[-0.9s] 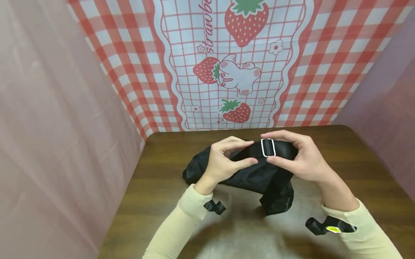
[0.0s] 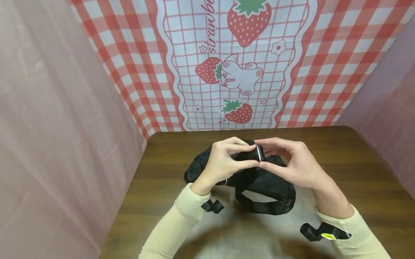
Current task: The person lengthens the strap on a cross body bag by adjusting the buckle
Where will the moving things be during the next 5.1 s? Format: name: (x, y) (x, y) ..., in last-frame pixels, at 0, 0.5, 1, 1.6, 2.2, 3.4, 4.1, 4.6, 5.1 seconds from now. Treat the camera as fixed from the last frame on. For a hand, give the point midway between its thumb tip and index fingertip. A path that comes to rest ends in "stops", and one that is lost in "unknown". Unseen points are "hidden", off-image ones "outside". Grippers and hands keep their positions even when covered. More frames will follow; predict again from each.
left hand: (259, 155) (259, 155) (257, 157) (255, 155) (254, 156) (240, 147) (243, 148) (240, 151) (241, 153)
right hand: (261, 154) (261, 156) (263, 153) (261, 152) (257, 152) (260, 155) (249, 160) (262, 162) (257, 157)

